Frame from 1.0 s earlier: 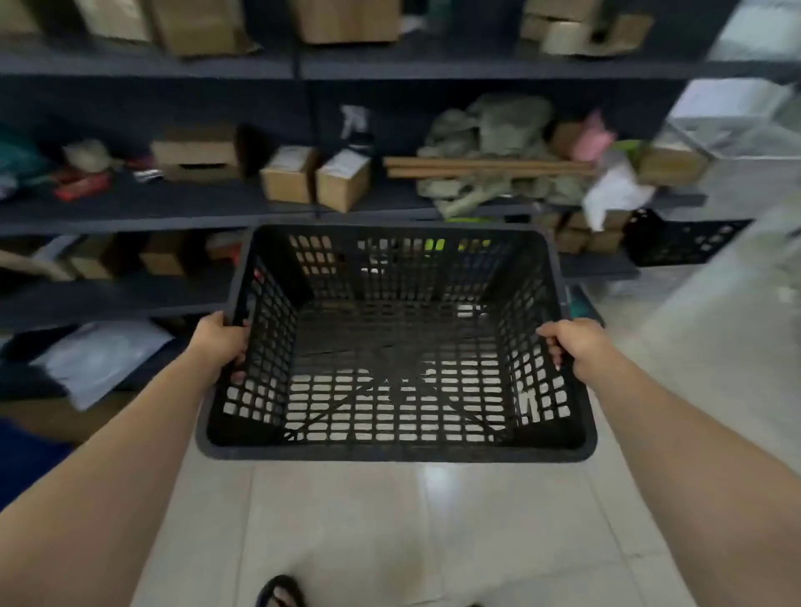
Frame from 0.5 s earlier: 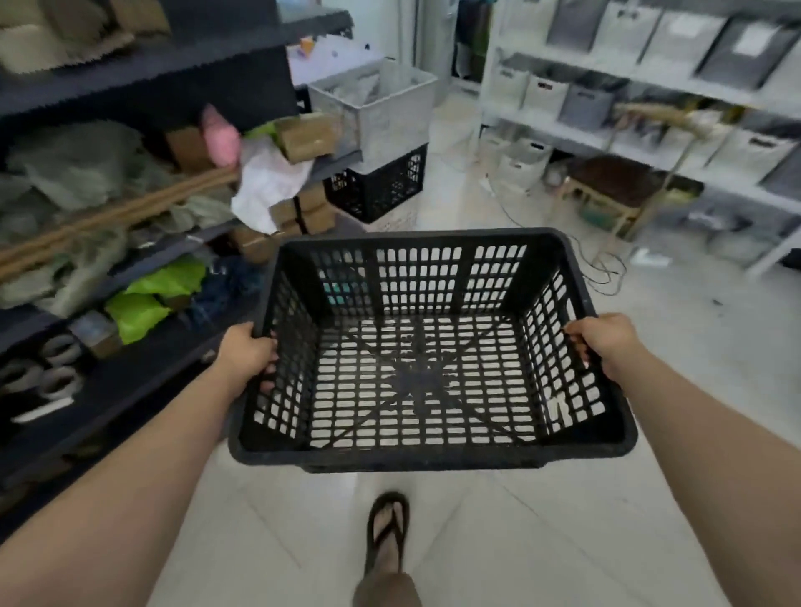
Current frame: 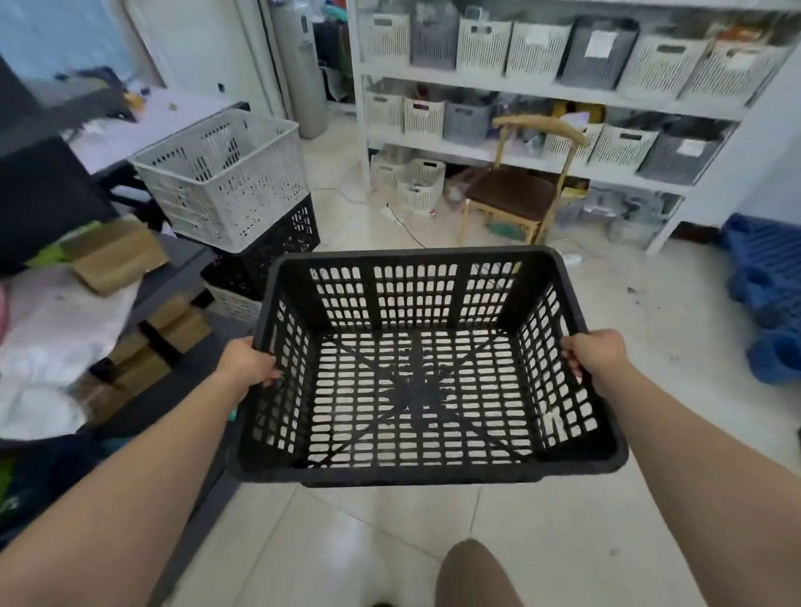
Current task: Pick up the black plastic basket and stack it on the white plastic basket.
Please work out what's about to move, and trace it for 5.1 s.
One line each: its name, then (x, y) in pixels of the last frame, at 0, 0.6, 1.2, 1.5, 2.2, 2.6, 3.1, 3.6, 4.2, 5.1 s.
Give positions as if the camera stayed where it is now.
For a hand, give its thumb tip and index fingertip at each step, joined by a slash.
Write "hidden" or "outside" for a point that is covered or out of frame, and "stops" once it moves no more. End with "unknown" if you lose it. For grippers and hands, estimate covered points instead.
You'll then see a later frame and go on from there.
black plastic basket: (423, 365) (390, 246) (283, 141) (224, 128) (192, 150) (197, 149) (189, 153) stops
left hand: (273, 362)/(276, 352) (301, 209)/(302, 208) (204, 77)/(205, 83) (155, 63)/(154, 67) (106, 84)/(113, 82) (95, 72)/(109, 82) (226, 182)/(193, 189) (227, 177)/(193, 185) (226, 172)/(198, 181) (258, 239)/(225, 241)
right hand: (566, 349)/(568, 354) (483, 178)/(480, 178) (360, 56)/(361, 56) (293, 25)/(293, 22) (236, 40)/(236, 40) (229, 32)/(232, 41) (292, 123)/(286, 120) (285, 133)/(283, 124) (285, 135)/(292, 125) (301, 208)/(302, 178)

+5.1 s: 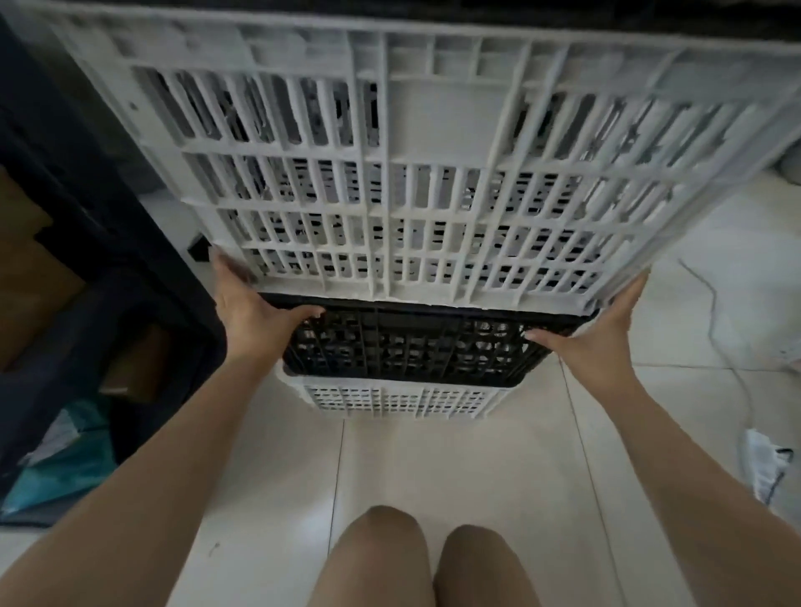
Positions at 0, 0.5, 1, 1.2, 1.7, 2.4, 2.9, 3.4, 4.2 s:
white plastic basket: (407, 163) (407, 163) (407, 163) (407, 163) (407, 163) (407, 163) (407, 163) (399, 255) (423, 203)
black plastic basket: (411, 343) (411, 343) (411, 343) (411, 343) (411, 343) (411, 343) (411, 343) (402, 312) (416, 263)
white plastic basket: (400, 398) (400, 398) (400, 398) (400, 398) (400, 398) (398, 403) (399, 402) (403, 382) (409, 340)
left hand: (322, 302)/(236, 243) (305, 301)/(227, 248) (308, 301)/(222, 246) (308, 302)/(224, 249) (339, 393)/(283, 347) (334, 389)/(281, 340) (334, 389)/(276, 354) (340, 364)/(296, 331) (351, 316)/(310, 295)
right hand: (528, 328)/(638, 267) (528, 318)/(639, 253) (529, 321)/(644, 257) (530, 320)/(645, 260) (466, 400)/(527, 350) (463, 387)/(537, 349) (467, 387)/(540, 346) (470, 366)/(543, 326) (470, 321)/(537, 285)

